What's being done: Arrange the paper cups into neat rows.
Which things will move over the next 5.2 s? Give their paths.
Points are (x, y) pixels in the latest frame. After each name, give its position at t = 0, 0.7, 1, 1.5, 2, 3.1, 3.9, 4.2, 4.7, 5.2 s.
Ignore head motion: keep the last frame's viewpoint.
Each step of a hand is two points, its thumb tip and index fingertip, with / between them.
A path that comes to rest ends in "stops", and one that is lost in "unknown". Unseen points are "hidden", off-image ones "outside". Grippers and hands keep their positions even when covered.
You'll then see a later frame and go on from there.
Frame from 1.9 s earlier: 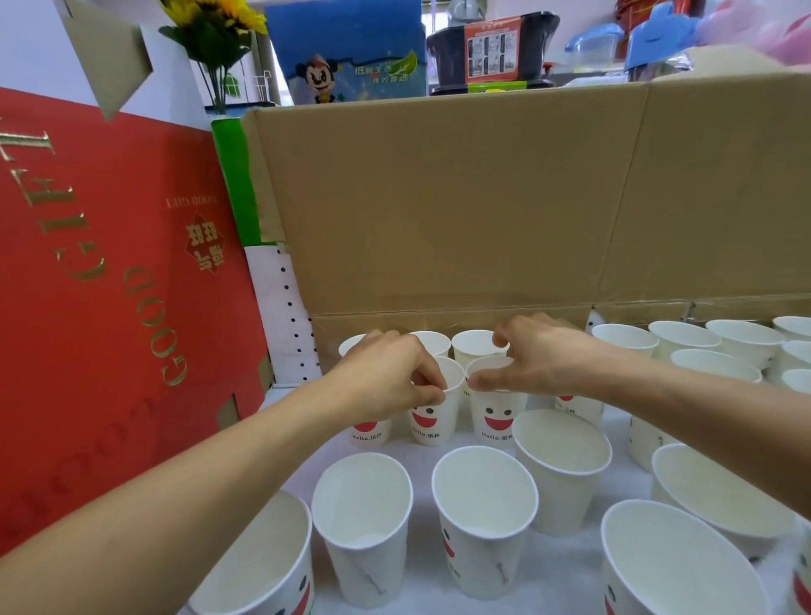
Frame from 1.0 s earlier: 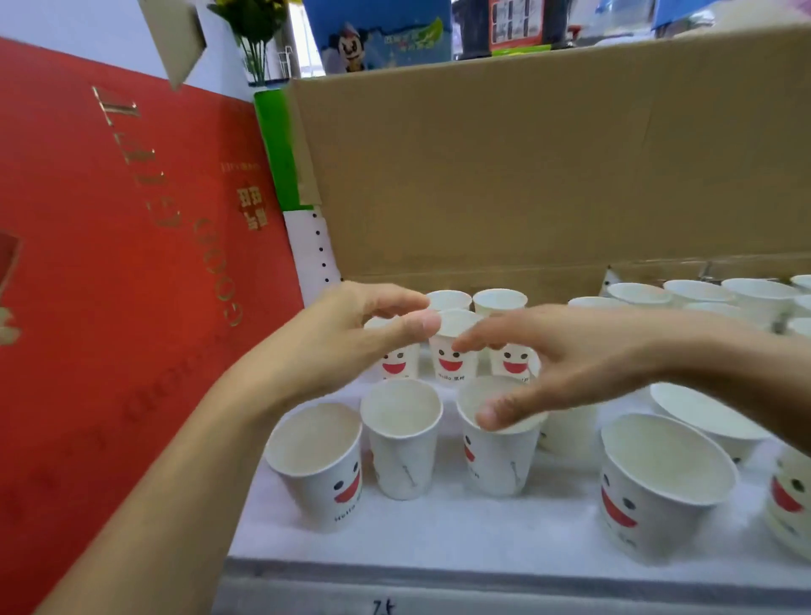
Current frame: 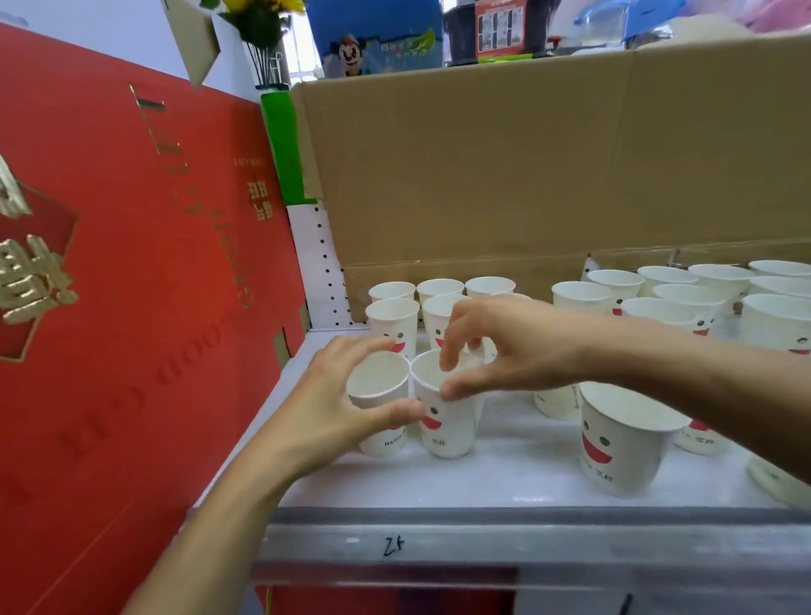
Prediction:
white smiley paper cup: (379, 402) (391, 383) (398, 362) (396, 358) (392, 356) (388, 345) stops
white smiley paper cup: (446, 403) (460, 373) (459, 361) (457, 359) (454, 355) (466, 368) (464, 357) (464, 358) (458, 343) (458, 343)
white smiley paper cup: (558, 397) (558, 397) (558, 397) (558, 397) (558, 397) (557, 366) (529, 357) (524, 357) stops
white smiley paper cup: (626, 437) (626, 437) (626, 437) (626, 437) (626, 437) (626, 437) (626, 437) (626, 437) (626, 437) (512, 420)
white smiley paper cup: (703, 431) (703, 431) (703, 431) (703, 431) (703, 431) (703, 431) (703, 431) (703, 431) (708, 405) (699, 387)
left hand: (428, 409)/(405, 337) (421, 395)/(390, 316) (416, 373)/(389, 321) (427, 359)/(374, 301) (416, 358)/(373, 302) (555, 311)/(544, 309) (468, 348)/(479, 339) (475, 346)/(479, 333) (709, 463)/(608, 329) (575, 433)/(498, 344)
right hand: (438, 387)/(438, 367) (465, 365)/(465, 367) (462, 349)/(464, 353) (458, 345)/(460, 347) (460, 347)/(461, 349) (563, 328)/(547, 328) (546, 342)/(537, 352) (547, 342)/(534, 349) (679, 363)/(693, 362) (713, 352)/(744, 374)

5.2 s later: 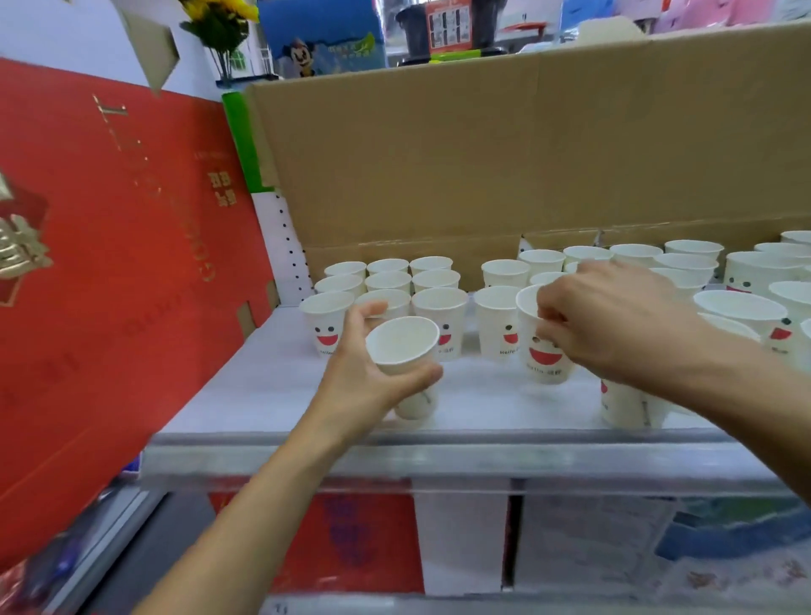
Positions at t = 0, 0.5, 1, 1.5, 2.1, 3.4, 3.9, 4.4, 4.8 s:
white smiley paper cup: (405, 365) (319, 369) (315, 360) (319, 357) (318, 352) (313, 352) stops
white smiley paper cup: (545, 336) (376, 368) (383, 363) (384, 355) (375, 351) stops
white smiley paper cup: (636, 396) (636, 396) (636, 396) (636, 396) (636, 396) (636, 396) (636, 396) (651, 371) (535, 375)
left hand: (439, 369)/(391, 303) (344, 391)/(311, 305) (346, 393)/(281, 302) (347, 387)/(293, 322) (336, 372)/(305, 334) (343, 373)/(304, 333) (311, 350)/(255, 319) (732, 395)/(633, 302) (548, 395)/(546, 335)
right hand: (537, 304)/(558, 320) (363, 368)/(363, 330) (351, 386)/(417, 291) (362, 390)/(391, 328) (349, 376)/(388, 331) (349, 374)/(389, 334) (393, 370)/(425, 320) (716, 318)/(696, 280) (567, 365)/(550, 360)

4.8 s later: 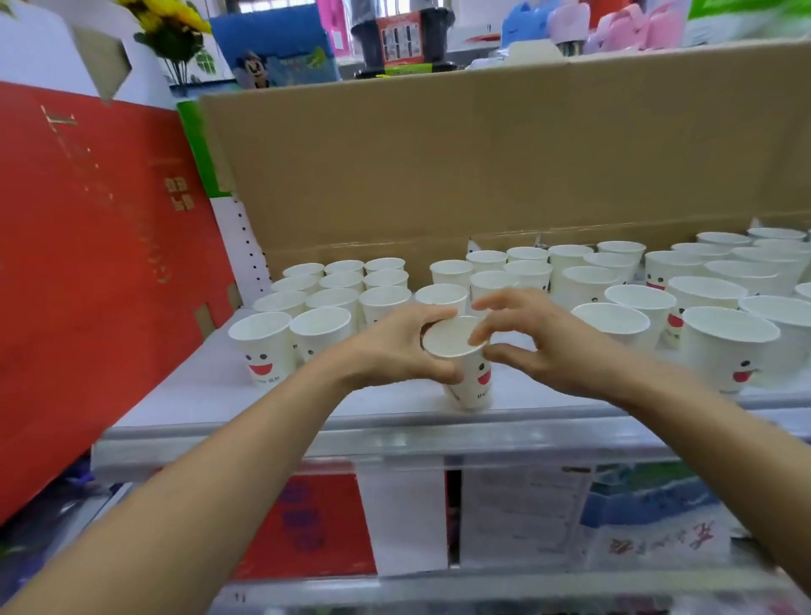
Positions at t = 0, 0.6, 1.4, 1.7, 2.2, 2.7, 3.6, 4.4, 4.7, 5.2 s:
white smiley paper cup: (441, 302) (441, 302) (443, 311) (444, 315) (492, 343) (494, 338) (494, 338) (494, 338) (494, 338) (452, 298)
white smiley paper cup: (322, 334) (327, 347) (330, 349) (322, 346) stops
white smiley paper cup: (460, 361) (388, 349) (376, 342) stops
white smiley paper cup: (451, 274) (451, 274) (451, 274) (451, 274) (448, 284) (437, 288) (431, 277) (435, 251) stops
white smiley paper cup: (487, 261) (487, 261) (487, 261) (487, 261) (487, 261) (484, 267) (470, 271) (470, 256) stops
left hand: (464, 378)/(468, 325) (327, 340)/(335, 335) (330, 335)/(336, 311) (342, 302)/(347, 285) (420, 249)/(436, 251) (436, 267)/(438, 267) (436, 260)/(439, 259) (466, 240)/(467, 238) (511, 280)/(503, 278) (465, 286)/(478, 257)
right hand: (482, 351)/(468, 347) (382, 338)/(380, 344) (374, 316)/(371, 297) (440, 308)/(427, 297) (466, 309)/(480, 308) (487, 263)/(488, 262) (476, 263)/(480, 267) (481, 257)/(467, 243) (492, 296)/(470, 266) (484, 287)/(474, 257)

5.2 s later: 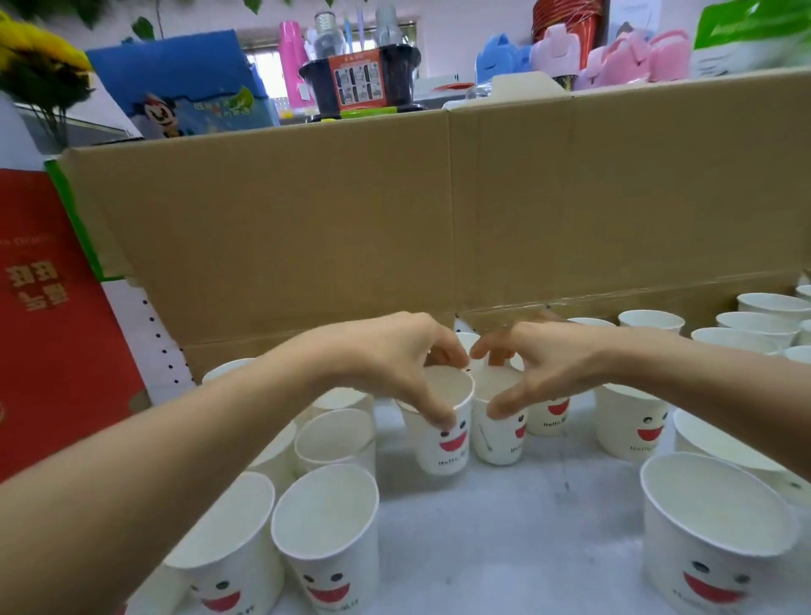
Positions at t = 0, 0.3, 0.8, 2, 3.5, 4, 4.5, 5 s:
white smiley paper cup: (438, 421) (425, 419) (425, 421) (410, 405) (413, 388) stops
white smiley paper cup: (499, 416) (496, 414) (492, 412) (471, 400) (476, 383) stops
white smiley paper cup: (713, 535) (713, 535) (713, 535) (713, 535) (548, 492) (451, 465) (429, 462) (427, 460)
white smiley paper cup: (735, 450) (735, 450) (735, 450) hidden (652, 479) (572, 465) (529, 461) (512, 451)
left hand: (458, 426)/(473, 366) (431, 428)/(455, 375) (435, 405)/(438, 397) (408, 389)/(414, 386) (601, 478)/(528, 384) (455, 450)/(470, 451) (432, 451)/(439, 445) (422, 449)/(432, 453)
right hand: (485, 413)/(466, 354) (478, 408)/(471, 352) (494, 407)/(471, 354) (445, 379)/(466, 345) (658, 464)/(721, 481) (591, 442)/(571, 442) (566, 445)/(535, 428) (517, 479)/(529, 373)

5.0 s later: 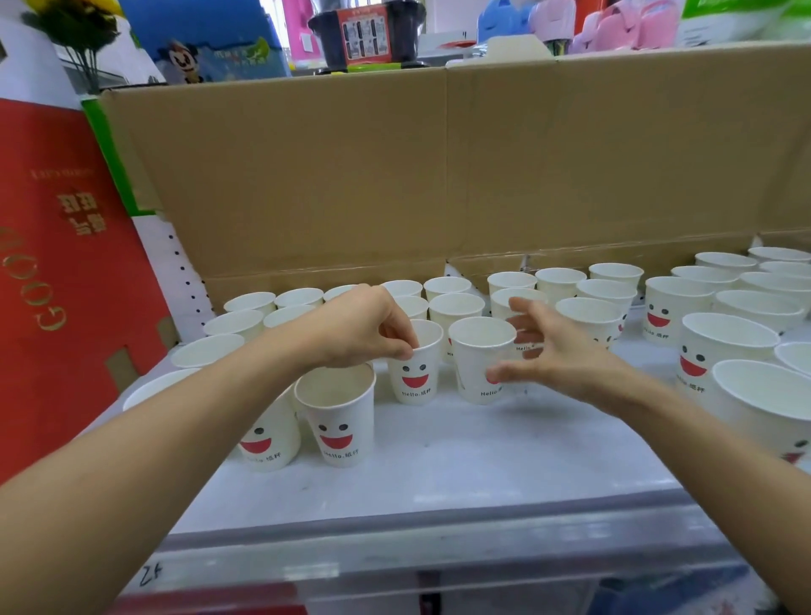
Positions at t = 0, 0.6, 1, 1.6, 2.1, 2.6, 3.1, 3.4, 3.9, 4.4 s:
white smiley paper cup: (414, 361) (407, 362) (405, 361) (407, 346) stops
white smiley paper cup: (483, 359) (469, 355) (467, 356) (468, 339) stops
white smiley paper cup: (763, 412) (763, 412) (763, 412) (763, 412) (708, 410) (488, 416) (483, 412) (448, 406) (430, 410) (426, 409)
white smiley paper cup: (796, 359) (796, 359) (796, 359) (796, 359) (808, 394) (588, 405) (550, 405) (522, 404) (505, 399) (502, 400)
left hand: (411, 351)/(419, 354) (401, 351)/(409, 356) (399, 351)/(405, 355) (750, 438)/(666, 331) (791, 427)/(687, 338) (541, 434)/(484, 348) (500, 402)/(503, 388) (452, 402)/(461, 383) (436, 401)/(449, 391) (434, 410)/(445, 399)
right hand: (484, 375)/(502, 301) (452, 374)/(475, 325) (449, 378)/(475, 330) outside (774, 403)/outside (578, 431)/(614, 354) (527, 427)/(564, 354) (508, 438)/(532, 354) (498, 426)/(515, 364) (490, 436)/(509, 363)

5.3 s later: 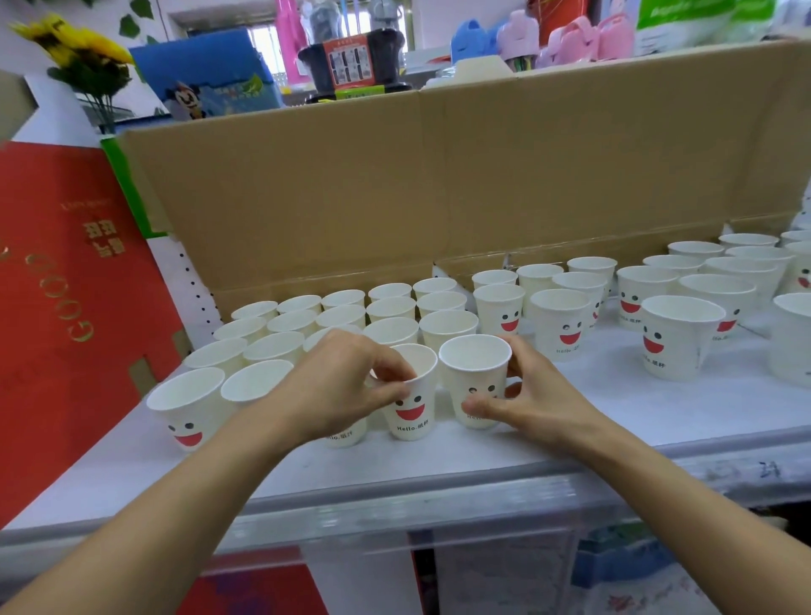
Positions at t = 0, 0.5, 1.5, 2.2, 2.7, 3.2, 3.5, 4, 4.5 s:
white smiley paper cup: (407, 391) (393, 378) stops
white smiley paper cup: (499, 311) (499, 311) (499, 311) (499, 311) (499, 311) (499, 311) (524, 348) (498, 329) (493, 326)
white smiley paper cup: (494, 279) (494, 279) (494, 279) (497, 283) (496, 279) (540, 238) stops
white smiley paper cup: (540, 278) (540, 278) (540, 278) (535, 283) (532, 283) (550, 262) stops
left hand: (410, 389)/(420, 380) (445, 349)/(447, 322) (511, 240)/(516, 243) (489, 283)/(492, 283) (484, 285)/(488, 286) (540, 289)/(534, 263) (559, 332)/(551, 294) (532, 297)/(526, 270) (500, 308)/(506, 309)
right hand: (461, 397)/(477, 338) (526, 339)/(534, 298) (559, 239)/(572, 250) (514, 274)/(543, 270) (532, 282)/(532, 284) (575, 279)/(549, 262) (632, 319)/(570, 310) (569, 303)/(544, 275) (565, 306)/(563, 309)

